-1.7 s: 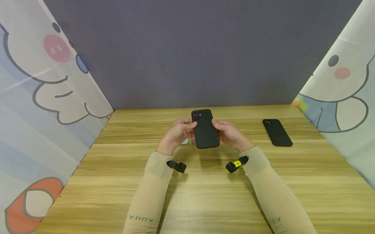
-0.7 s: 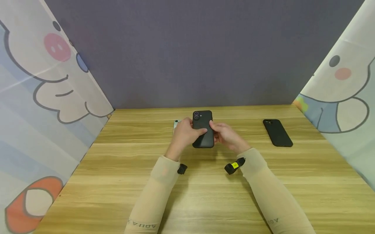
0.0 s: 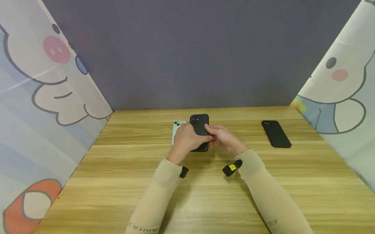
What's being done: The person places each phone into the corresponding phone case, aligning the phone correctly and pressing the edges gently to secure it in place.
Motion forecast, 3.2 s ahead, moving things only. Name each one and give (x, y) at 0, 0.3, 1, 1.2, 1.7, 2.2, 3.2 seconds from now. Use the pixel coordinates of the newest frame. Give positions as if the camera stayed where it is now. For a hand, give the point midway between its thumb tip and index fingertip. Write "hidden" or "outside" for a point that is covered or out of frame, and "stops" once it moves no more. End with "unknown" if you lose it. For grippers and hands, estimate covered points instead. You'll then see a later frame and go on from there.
phone in black case: (199, 133) (198, 133) (192, 135) (189, 133) (178, 130) (168, 130) (156, 132)
left hand: (202, 133) (201, 134) (194, 136) (191, 134) (179, 131) (169, 131) (157, 134)
right hand: (204, 132) (204, 134) (209, 133) (214, 132) (227, 132) (242, 135) unknown

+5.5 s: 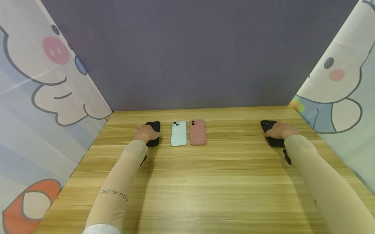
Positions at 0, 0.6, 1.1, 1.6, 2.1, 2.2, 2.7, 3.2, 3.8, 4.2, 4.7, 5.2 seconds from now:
left hand: (152, 133) (163, 129) (173, 133) (179, 133) (181, 133) (181, 133) (179, 131) (178, 133) (173, 131) stops

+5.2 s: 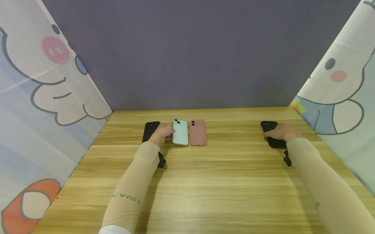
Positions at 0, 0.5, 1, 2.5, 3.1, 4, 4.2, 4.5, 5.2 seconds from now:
light blue phone: (180, 132) (181, 130) (184, 129) (188, 128) (189, 128) (190, 127) (191, 126) (190, 126) (193, 127)
black phone case: (274, 135) (266, 133) (257, 130) (237, 128) (231, 130) (223, 127) (223, 127) (222, 126) (219, 127)
left hand: (172, 130) (173, 130) (177, 130) (181, 129) (182, 129) (184, 127) stops
right hand: (275, 134) (268, 131) (258, 132) (238, 133) (232, 134) (224, 128) (224, 128) (222, 128) (218, 130)

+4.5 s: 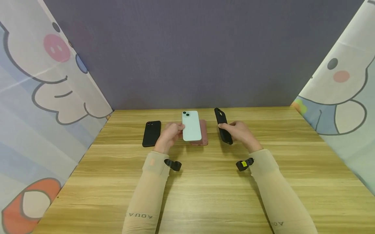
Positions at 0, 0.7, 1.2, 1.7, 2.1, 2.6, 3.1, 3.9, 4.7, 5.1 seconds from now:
light blue phone: (192, 125) (195, 127) (197, 127) (199, 128) (201, 128) (202, 129) stops
black phone case: (223, 126) (220, 127) (218, 127) (216, 126) (214, 126) (212, 127) (211, 127) (210, 129) stops
left hand: (185, 126) (188, 127) (190, 128) (193, 128) (194, 129) (195, 129) stops
right hand: (224, 128) (220, 129) (219, 126) (217, 126) (215, 127) (214, 127) (212, 128) stops

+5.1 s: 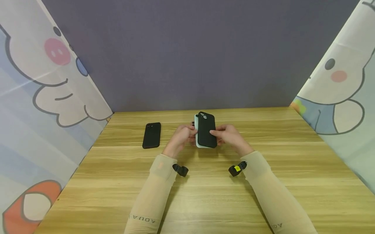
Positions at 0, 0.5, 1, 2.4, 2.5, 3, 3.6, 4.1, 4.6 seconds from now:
black phone case: (207, 129) (207, 130) (206, 130) (202, 126) stops
left hand: (197, 131) (197, 131) (197, 131) (197, 126) (196, 126) (195, 125) (194, 125) stops
right hand: (213, 132) (214, 131) (213, 132) (210, 136) stops

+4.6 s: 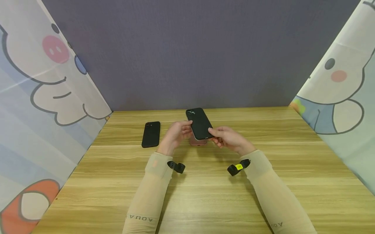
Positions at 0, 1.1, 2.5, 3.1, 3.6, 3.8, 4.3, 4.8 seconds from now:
left hand: (192, 123) (187, 119) (183, 115) stops
right hand: (210, 136) (210, 131) (219, 134) (215, 124) (215, 122) (215, 123) (219, 129) (217, 129)

